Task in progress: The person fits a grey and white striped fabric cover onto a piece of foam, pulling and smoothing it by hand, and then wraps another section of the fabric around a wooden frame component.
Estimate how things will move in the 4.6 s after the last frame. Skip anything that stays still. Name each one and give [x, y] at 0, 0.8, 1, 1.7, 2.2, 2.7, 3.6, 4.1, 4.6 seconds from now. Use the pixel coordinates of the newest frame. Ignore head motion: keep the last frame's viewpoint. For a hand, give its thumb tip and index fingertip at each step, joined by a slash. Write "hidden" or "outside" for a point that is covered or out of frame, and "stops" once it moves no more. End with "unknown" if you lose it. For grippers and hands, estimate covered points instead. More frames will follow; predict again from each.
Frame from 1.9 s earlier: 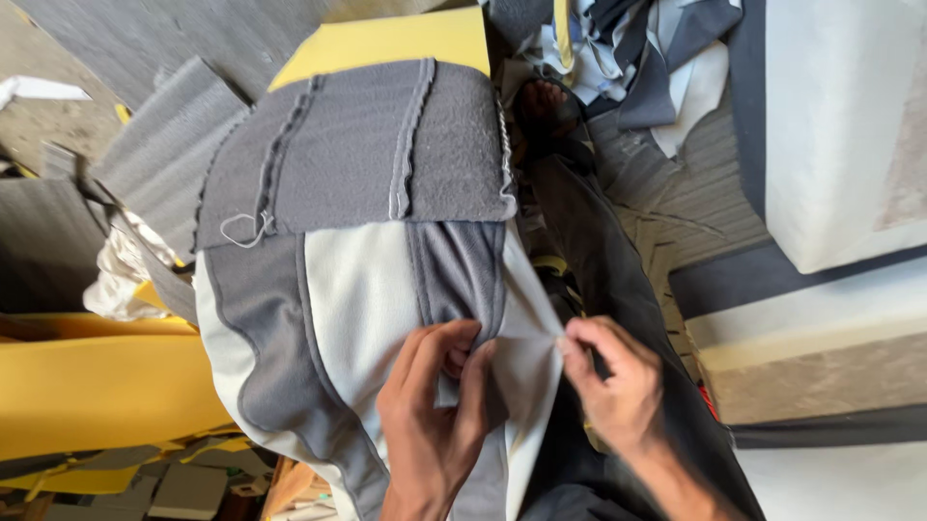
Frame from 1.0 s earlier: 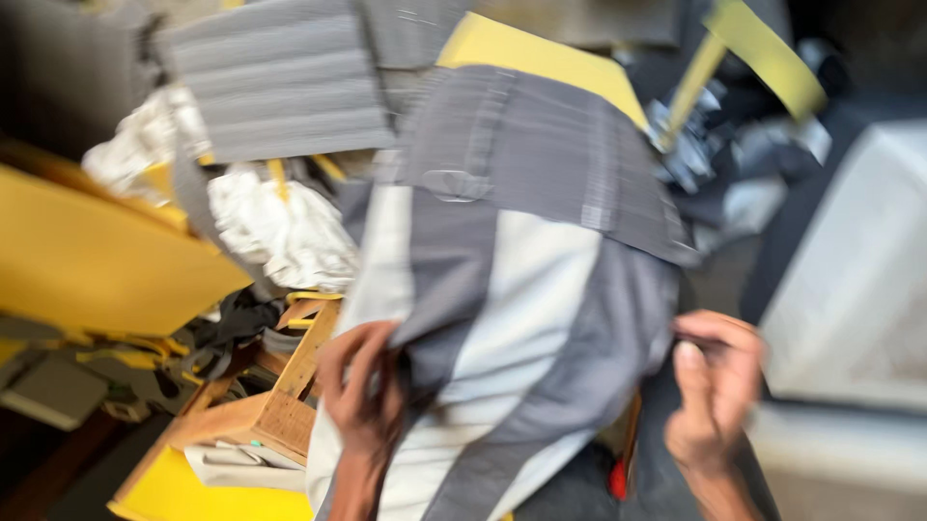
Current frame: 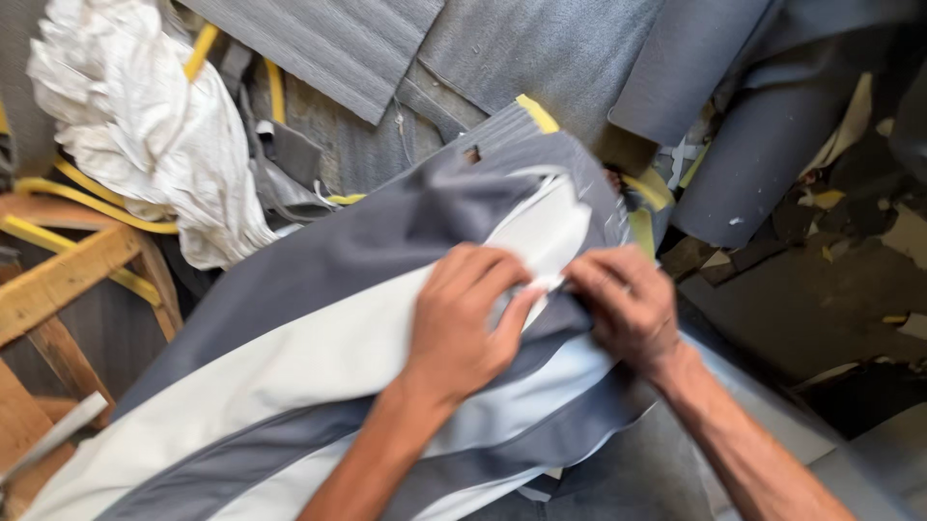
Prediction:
grey and white striped fabric cover: [398, 355] [431, 336] [395, 351] [507, 265] [461, 308] [462, 283] [430, 260] [444, 271] [486, 258]
yellow foam-padded wooden frame: [521, 123] [527, 106] [517, 100] [536, 118] [518, 131] [519, 132] [508, 129] [487, 143] [494, 103]
left hand: [535, 295]/[529, 272] [581, 219]/[567, 212] [581, 249]/[563, 219] [569, 166]/[557, 158] [545, 116]/[521, 142] [522, 102]/[507, 121] [608, 241]/[595, 215] [606, 229]/[600, 218] [685, 258]/[695, 237]
right hand: [592, 264]/[577, 251] [606, 226]/[593, 196] [599, 222]/[588, 194] [616, 129]/[610, 126] [553, 125]/[561, 149] [548, 123]/[560, 132] [556, 271]/[542, 261] [552, 229]/[550, 228] [611, 270]/[600, 267]

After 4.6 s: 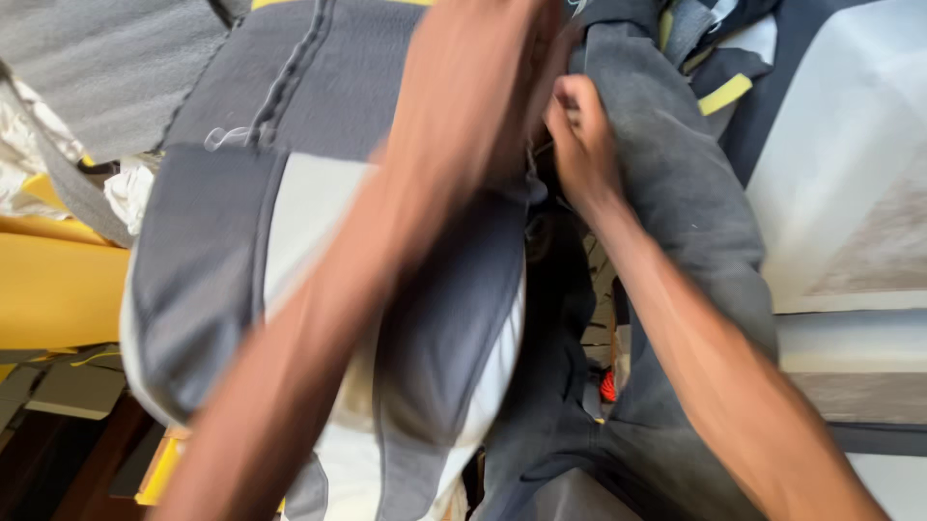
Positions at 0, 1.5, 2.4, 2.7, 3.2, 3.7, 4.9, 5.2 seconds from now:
grey and white striped fabric cover: [340, 246] [332, 342] [375, 238] [370, 228] [363, 229] [358, 236] [388, 286] [374, 255]
yellow foam-padded wooden frame: [311, 4] outside outside outside outside outside [509, 13] outside
left hand: [538, 74]/[529, 20] [514, 378]/[485, 338] [534, 56]/[504, 19] [522, 15]/outside [523, 43]/[509, 41] [539, 85]/[521, 58] [434, 343]/[404, 262] [428, 335]/[396, 252]
right hand: [555, 111]/[552, 108] [522, 286]/[546, 299] [549, 69]/[536, 59] [555, 72]/[550, 65] [533, 16]/[540, 27] [689, 107]/[675, 60] [529, 122]/[509, 82] [529, 103]/[490, 98]

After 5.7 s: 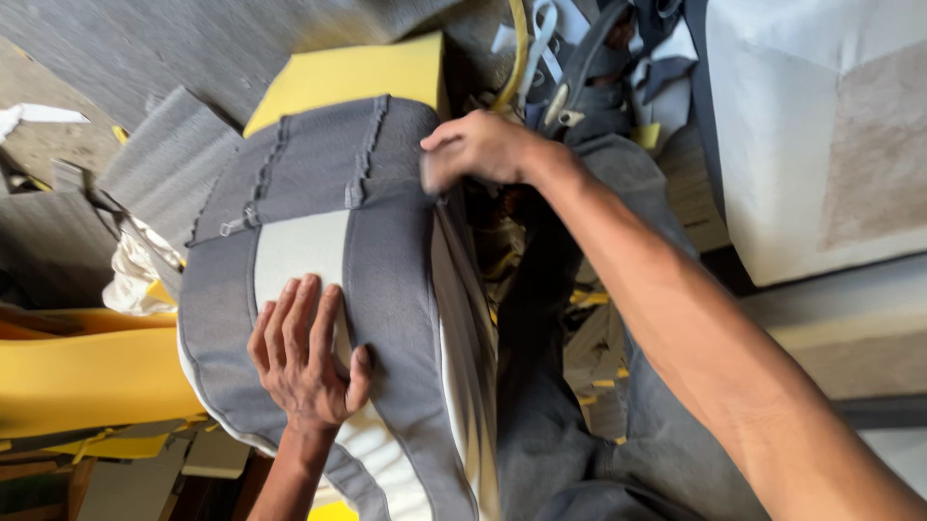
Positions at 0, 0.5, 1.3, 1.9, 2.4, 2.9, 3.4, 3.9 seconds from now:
grey and white striped fabric cover: [326, 297] [296, 328] [325, 468] [329, 488] [338, 444] [317, 432] [314, 423] [372, 410]
yellow foam-padded wooden frame: [355, 75] [274, 100] hidden hidden [168, 328] [155, 279] [146, 275] [194, 310]
left hand: [360, 341]/[331, 286] [351, 347]/[317, 294] [258, 403]/[214, 398] [206, 425]/[196, 429] [246, 346]/[272, 320] [240, 292]/[268, 293] [230, 278]/[264, 276] [207, 266]/[222, 254]
right hand: [432, 175]/[423, 145] [389, 253]/[403, 183] [278, 329]/[250, 300] [121, 375]/[134, 380] [276, 401]/[228, 364] [281, 404]/[233, 362] [217, 374]/[161, 337] [325, 408]/[272, 387]

